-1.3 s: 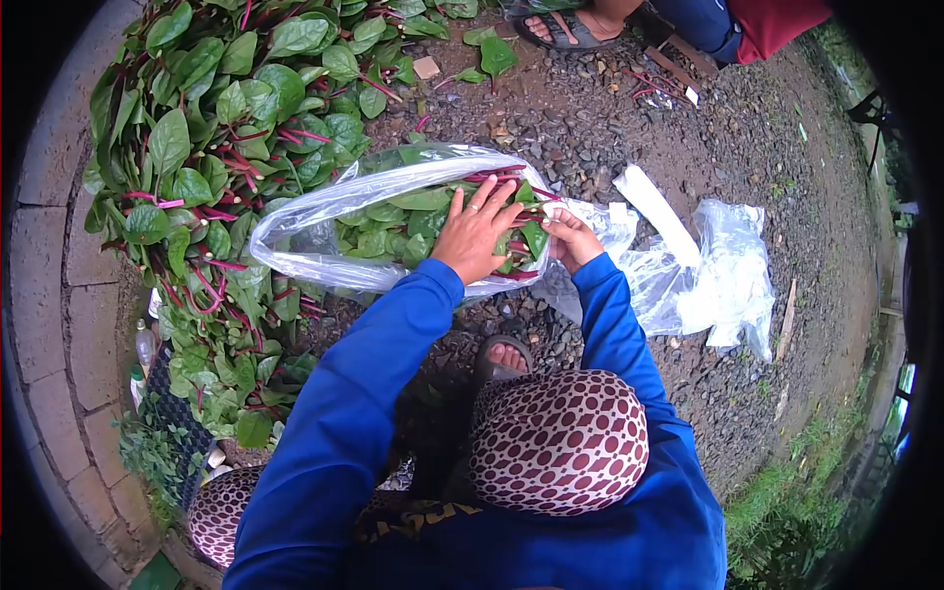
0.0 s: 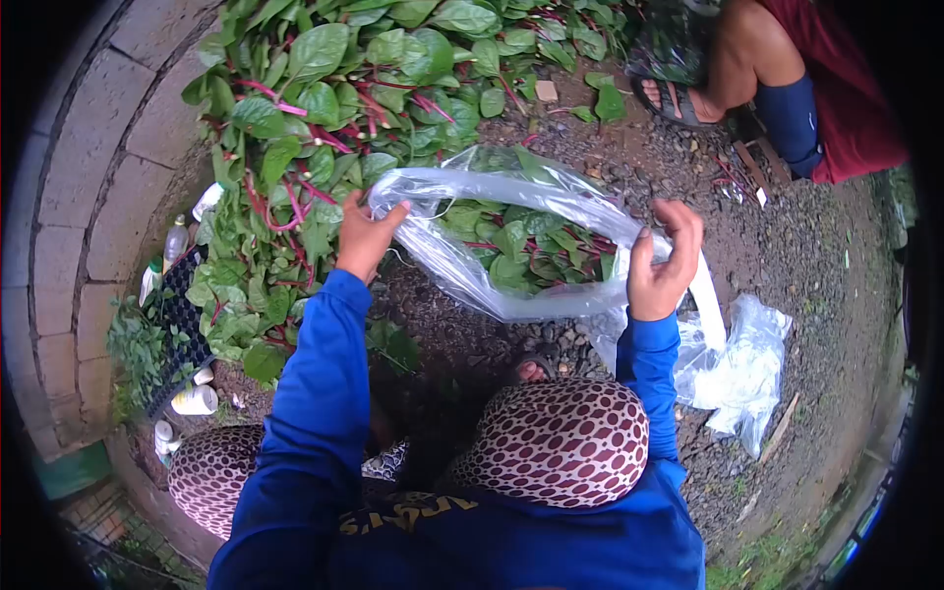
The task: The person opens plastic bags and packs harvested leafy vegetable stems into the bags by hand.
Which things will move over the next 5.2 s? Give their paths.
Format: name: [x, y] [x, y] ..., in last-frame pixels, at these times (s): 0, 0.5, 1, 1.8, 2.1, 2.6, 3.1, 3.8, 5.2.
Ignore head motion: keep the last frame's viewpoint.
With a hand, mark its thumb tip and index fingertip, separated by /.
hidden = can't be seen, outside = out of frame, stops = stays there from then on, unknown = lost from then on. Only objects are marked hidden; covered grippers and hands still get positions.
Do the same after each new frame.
clear plastic bag of greens: [509, 239] [499, 242] [451, 252] stops
bunch of red-stemmed leafy greens: hidden hidden [258, 369] [224, 372] [229, 361] [211, 364] [224, 357] [218, 358] [223, 349]
left hand: [400, 209]/[373, 191] [330, 293]/[338, 258] [213, 408]/[193, 400] [236, 370]/[248, 357] [238, 367]/[253, 351] [232, 370]/[242, 351] [238, 364]/[245, 350] [242, 367]/[244, 354] [245, 364]/[253, 358]
right hand: [646, 236]/[652, 204] [515, 237]/[512, 212] [273, 365]/[276, 349] [186, 316]/[188, 311] [189, 293]/[193, 291] [233, 386]/[230, 375] [244, 315]/[259, 313] [281, 326]/[297, 340] [263, 388]/[271, 376]

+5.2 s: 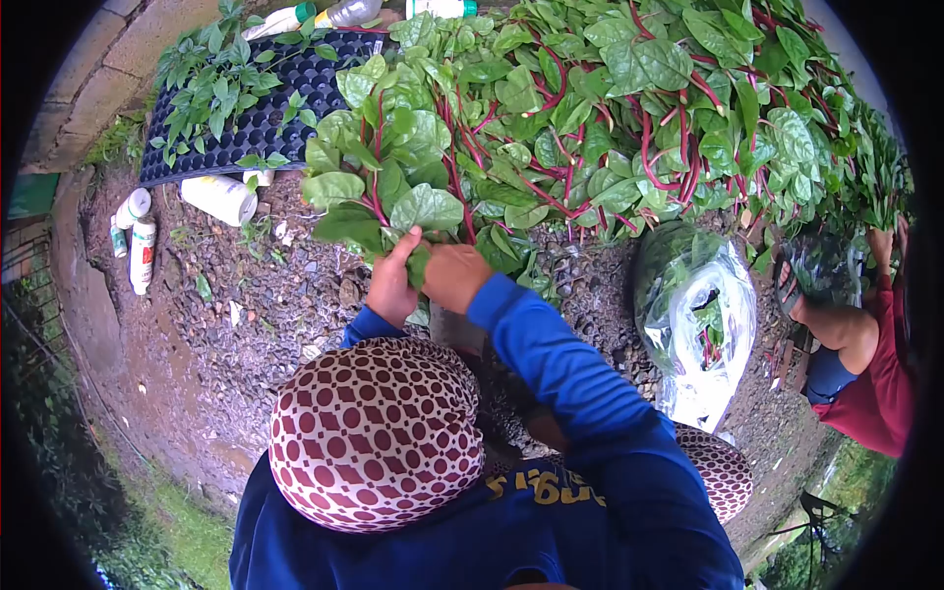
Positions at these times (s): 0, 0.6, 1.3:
right hand: [413, 274]/[428, 264] [459, 220]/[470, 220] [440, 254]/[452, 248]

